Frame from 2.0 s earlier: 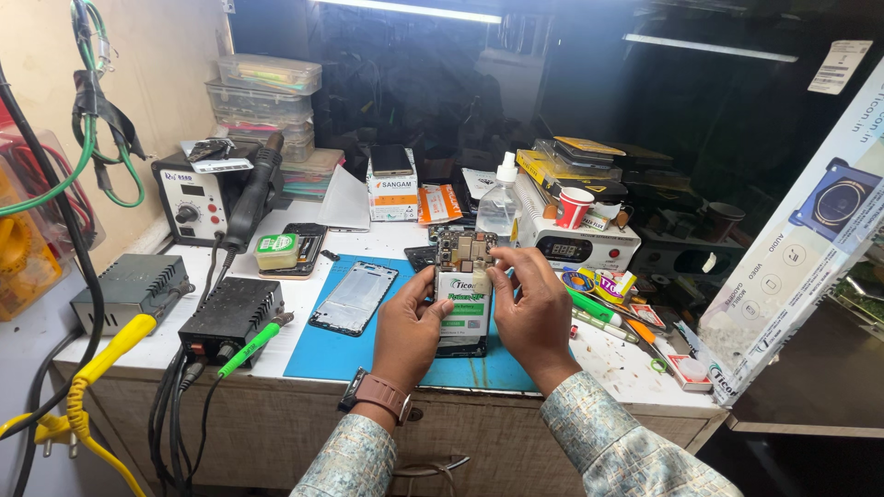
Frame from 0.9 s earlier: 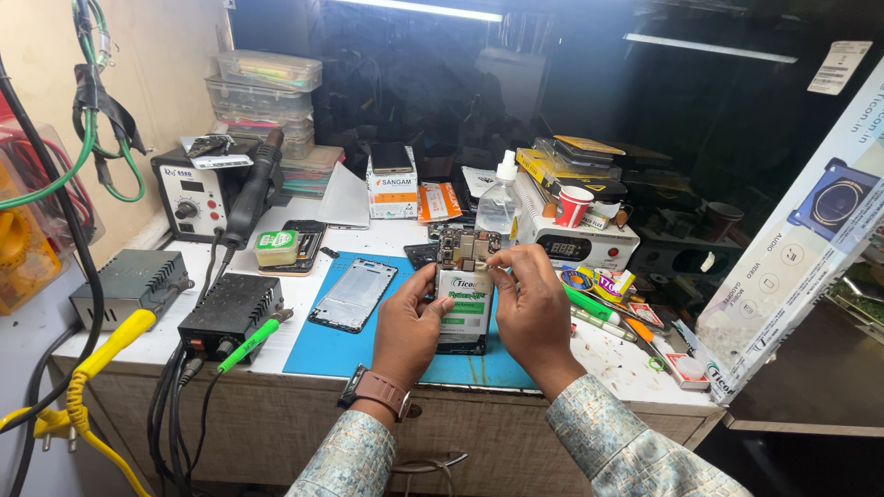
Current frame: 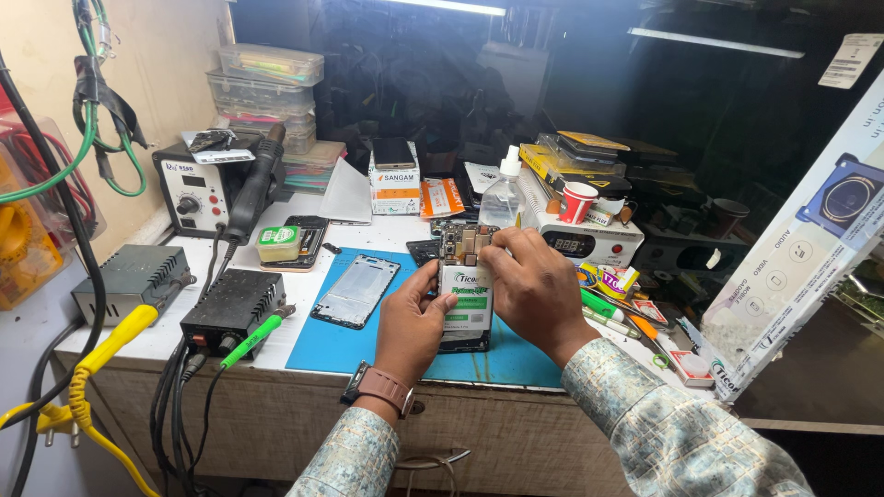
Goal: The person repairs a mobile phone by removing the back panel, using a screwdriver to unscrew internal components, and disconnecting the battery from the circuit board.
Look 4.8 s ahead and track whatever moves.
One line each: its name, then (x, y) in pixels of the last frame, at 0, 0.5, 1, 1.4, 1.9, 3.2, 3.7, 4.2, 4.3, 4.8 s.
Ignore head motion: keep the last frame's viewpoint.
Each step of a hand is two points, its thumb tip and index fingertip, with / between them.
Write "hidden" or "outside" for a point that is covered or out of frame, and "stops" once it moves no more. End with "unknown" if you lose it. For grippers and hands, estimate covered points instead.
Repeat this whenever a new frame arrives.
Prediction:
right hand: (492, 264)/(486, 256) (492, 270)/(486, 267) (493, 284)/(490, 276) (508, 307)/(485, 281) (507, 313)/(481, 287) (493, 278)/(501, 263) (466, 343)/(467, 333) (443, 343)/(449, 336) stops

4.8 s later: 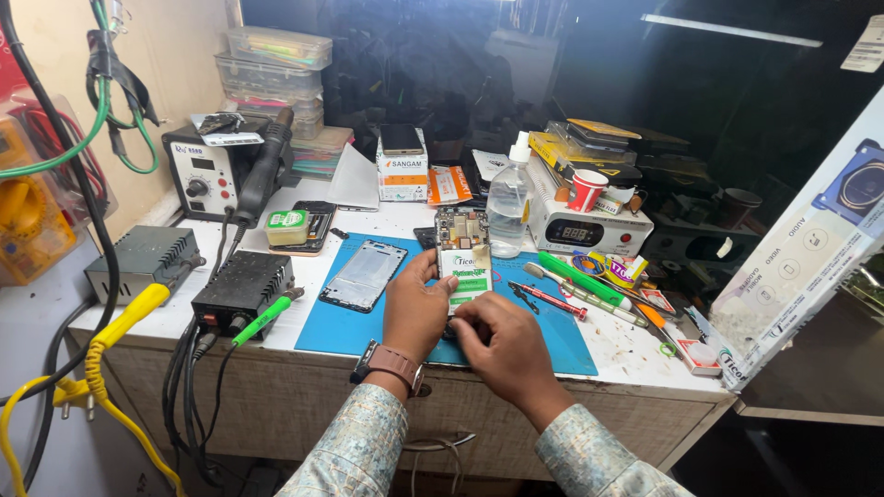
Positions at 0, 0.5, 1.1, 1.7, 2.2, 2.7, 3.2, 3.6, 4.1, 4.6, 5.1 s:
opened phone with green-and-white battery: (464, 272) (467, 273) (461, 272) (459, 272) (462, 276) (461, 277) (462, 277) (461, 276) (457, 264) (468, 317) (475, 320)
small translucent tape strip: hidden hidden hidden hidden (495, 310) (596, 297) hidden hidden hidden hidden hidden
left hand: (456, 277)/(446, 251) (456, 278)/(449, 253) (453, 277)/(445, 255) (451, 278)/(444, 258) (453, 278)/(446, 258) (451, 278)/(442, 258) (450, 278)/(440, 255) (451, 277)/(442, 254) (459, 277)/(441, 262) (396, 285)/(366, 258) (452, 332)/(446, 279)
right hand: (457, 324)/(461, 316) (451, 333)/(457, 331) (457, 331)/(460, 327) (453, 329)/(464, 327) (514, 307)/(514, 313) (612, 289)/(606, 294) (612, 325)/(603, 324) (633, 275)/(623, 267) (470, 323)/(496, 256) (507, 350)/(495, 280) (519, 316)/(513, 273)

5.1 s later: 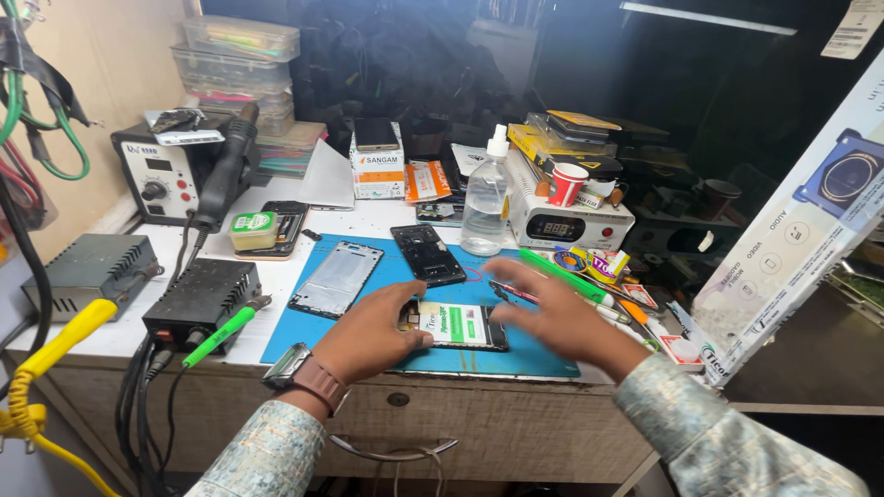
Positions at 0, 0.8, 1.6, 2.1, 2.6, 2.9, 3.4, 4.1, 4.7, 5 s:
opened phone with green-and-white battery: (453, 324) (455, 325) (448, 325) (446, 324) (447, 321) (446, 324) (445, 325) (448, 325) (433, 314) (434, 313)
red precision screwdriver: (514, 291) (553, 262) (521, 259) (511, 283) (512, 296) (510, 295) (507, 296) (508, 302) (499, 302) (497, 290)
left hand: (429, 338)/(422, 282) (426, 324)/(428, 293) (433, 345)/(430, 306) (429, 342)/(426, 305) (430, 340)/(426, 303) (428, 342)/(424, 303) (430, 342)/(426, 304) (433, 341)/(430, 304) (470, 337)/(461, 307) (470, 335)/(462, 301)
right hand: (499, 319)/(492, 274) (580, 249)/(561, 253) (514, 251)/(520, 238) (505, 269)/(508, 265) (504, 282)/(510, 281) (503, 279)/(508, 279) (501, 280)/(505, 281) (507, 309)/(496, 311) (478, 282)/(498, 283) (484, 295)/(484, 272)

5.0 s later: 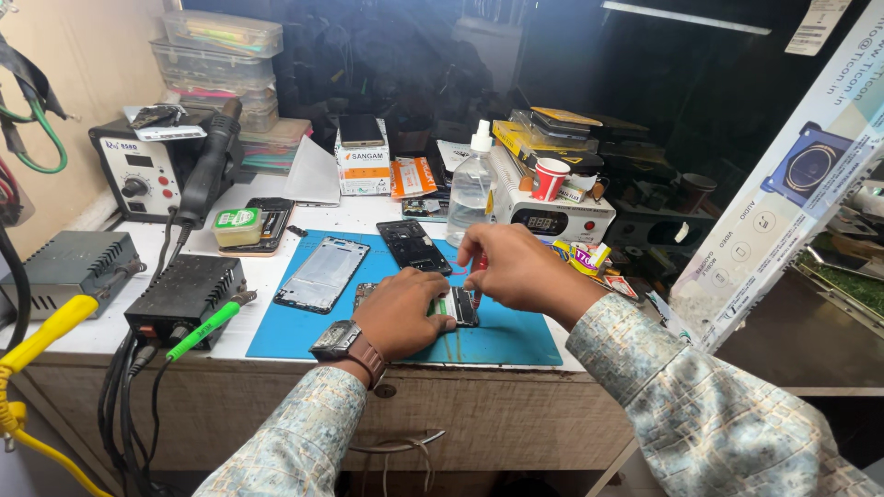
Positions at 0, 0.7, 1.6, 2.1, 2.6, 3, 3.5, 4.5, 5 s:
red precision screwdriver: (479, 280) (482, 295) (485, 293) (482, 291) (490, 278) (507, 281) (547, 283) (544, 300) (544, 300)
left hand: (453, 326)/(446, 293) (456, 329)/(452, 294) (456, 328)/(452, 292) (455, 328)/(453, 293) (456, 326)/(454, 294) (463, 332)/(471, 319) (469, 332)/(472, 322) (473, 330)/(470, 316) (470, 325)/(471, 326)
right hand: (466, 285)/(466, 263) (484, 294)/(489, 257) (472, 277)/(501, 282) (468, 276)/(491, 273) (489, 287)/(476, 267) (494, 292)/(503, 281) (533, 277)/(546, 273) (532, 292)/(541, 290) (532, 290)/(543, 289)

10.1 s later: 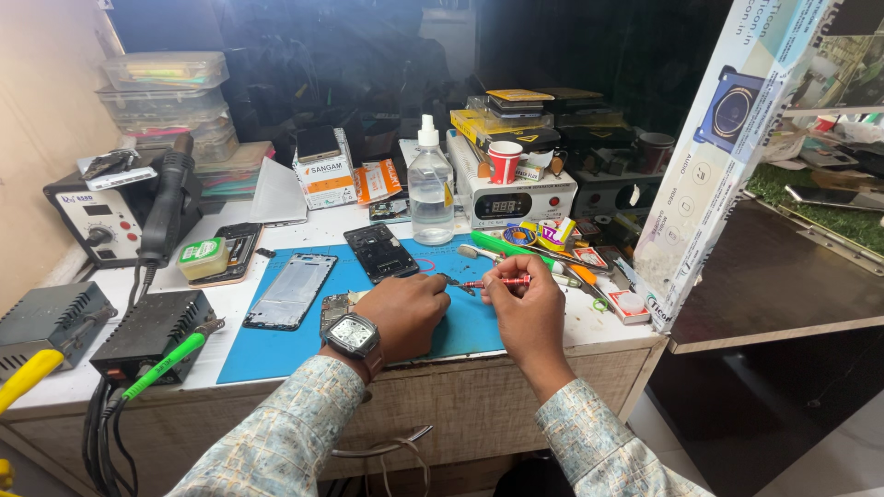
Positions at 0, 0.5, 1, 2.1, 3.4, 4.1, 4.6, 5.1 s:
red precision screwdriver: (500, 282) (500, 282) (499, 283) (476, 258) (416, 255) (426, 276) stops
left hand: (427, 318)/(433, 314) (428, 325)/(433, 313) (426, 317)/(431, 317) (424, 326)/(420, 288) stops
right hand: (487, 275)/(497, 271) (486, 274)/(497, 272) (485, 275)/(495, 272) (474, 244)/(481, 224) (408, 248)/(408, 236) (407, 264)/(439, 266) (418, 274)/(421, 255) (404, 259)/(431, 250)

